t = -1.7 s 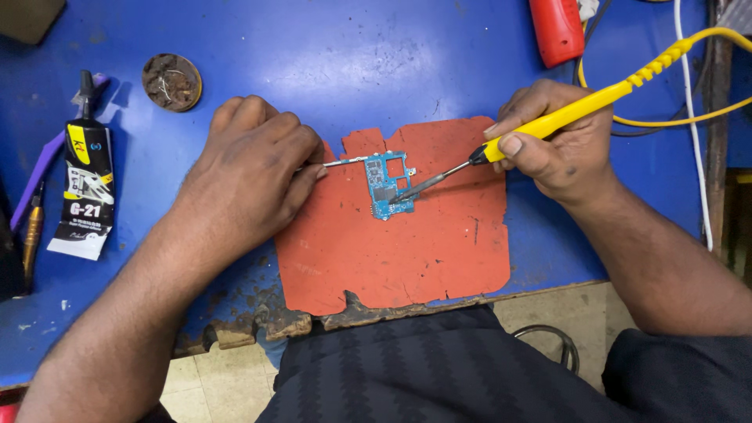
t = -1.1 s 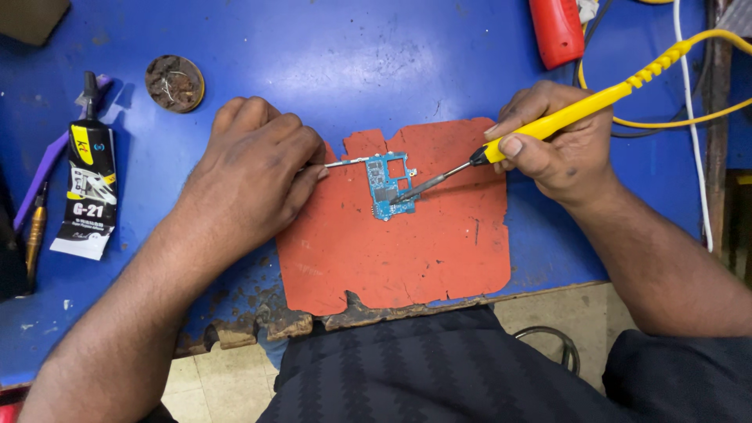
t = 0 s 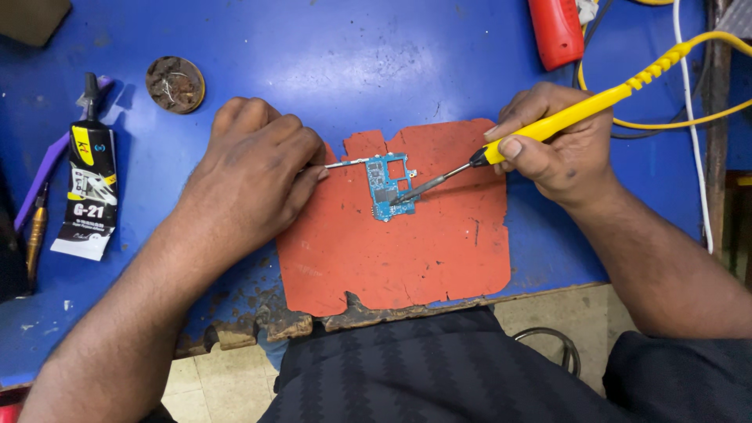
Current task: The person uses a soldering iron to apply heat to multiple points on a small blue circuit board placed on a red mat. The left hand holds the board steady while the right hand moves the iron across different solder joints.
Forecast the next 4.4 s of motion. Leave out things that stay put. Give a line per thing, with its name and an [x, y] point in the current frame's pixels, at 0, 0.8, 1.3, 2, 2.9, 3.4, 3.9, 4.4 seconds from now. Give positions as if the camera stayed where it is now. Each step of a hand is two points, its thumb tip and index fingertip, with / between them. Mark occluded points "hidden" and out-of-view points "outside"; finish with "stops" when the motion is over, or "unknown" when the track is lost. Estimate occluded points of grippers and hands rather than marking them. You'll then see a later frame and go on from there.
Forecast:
right hand: [504, 138]/[502, 133] [506, 137]/[504, 133] [507, 135]/[506, 137] [510, 134]/[509, 127] [514, 144]/[511, 133] [511, 148]/[508, 143] [514, 149]/[509, 144] [520, 150]/[515, 138]

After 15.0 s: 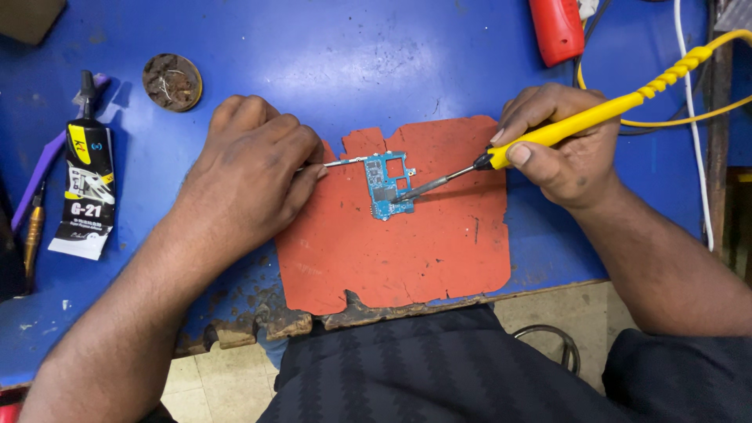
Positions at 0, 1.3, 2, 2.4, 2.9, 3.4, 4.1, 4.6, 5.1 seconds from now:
yellow soldering iron: [563, 128] [560, 130] [560, 131] [558, 133] [565, 144] [564, 144] [570, 138] stops
right hand: [513, 149]/[511, 139] [510, 151]/[507, 141] [509, 152]/[506, 142] [509, 154]/[505, 144] [512, 166]/[508, 152] [512, 165]/[508, 152] [523, 154]/[520, 140] stops

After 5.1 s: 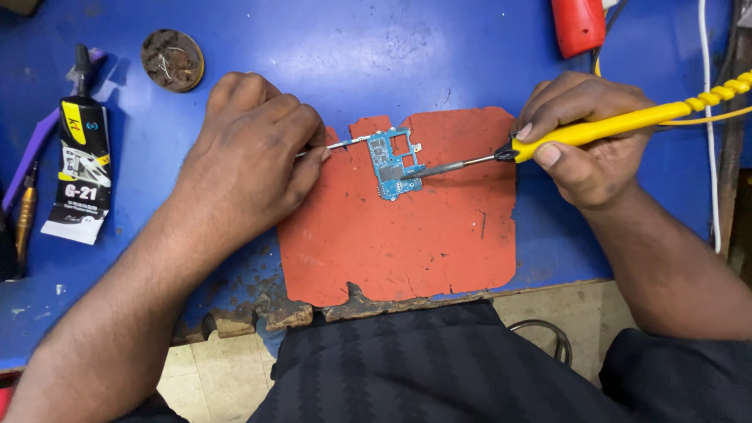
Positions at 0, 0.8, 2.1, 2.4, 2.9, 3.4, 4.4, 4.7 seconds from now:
yellow soldering iron: [592, 130] [585, 130] [587, 132] [587, 135] [591, 131] [584, 136] stops
right hand: [539, 146]/[535, 130] [531, 148]/[530, 131] [528, 150]/[526, 136] [527, 155]/[525, 143] [532, 154]/[529, 136] [521, 154]/[521, 139] stops

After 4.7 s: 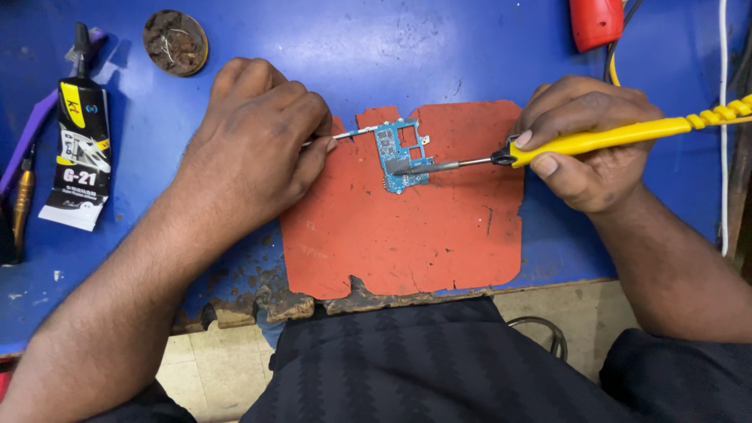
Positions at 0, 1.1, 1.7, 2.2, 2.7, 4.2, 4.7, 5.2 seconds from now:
yellow soldering iron: [598, 140] [609, 131] [608, 124] [606, 125] [605, 125] [607, 120] [605, 116] [598, 116]
right hand: [531, 154]/[531, 138] [544, 145]/[541, 129] [548, 136]/[548, 118] [543, 136]/[543, 121] [546, 136]/[547, 118] [548, 132]/[543, 117] [546, 128]/[540, 119] [539, 127]/[534, 122]

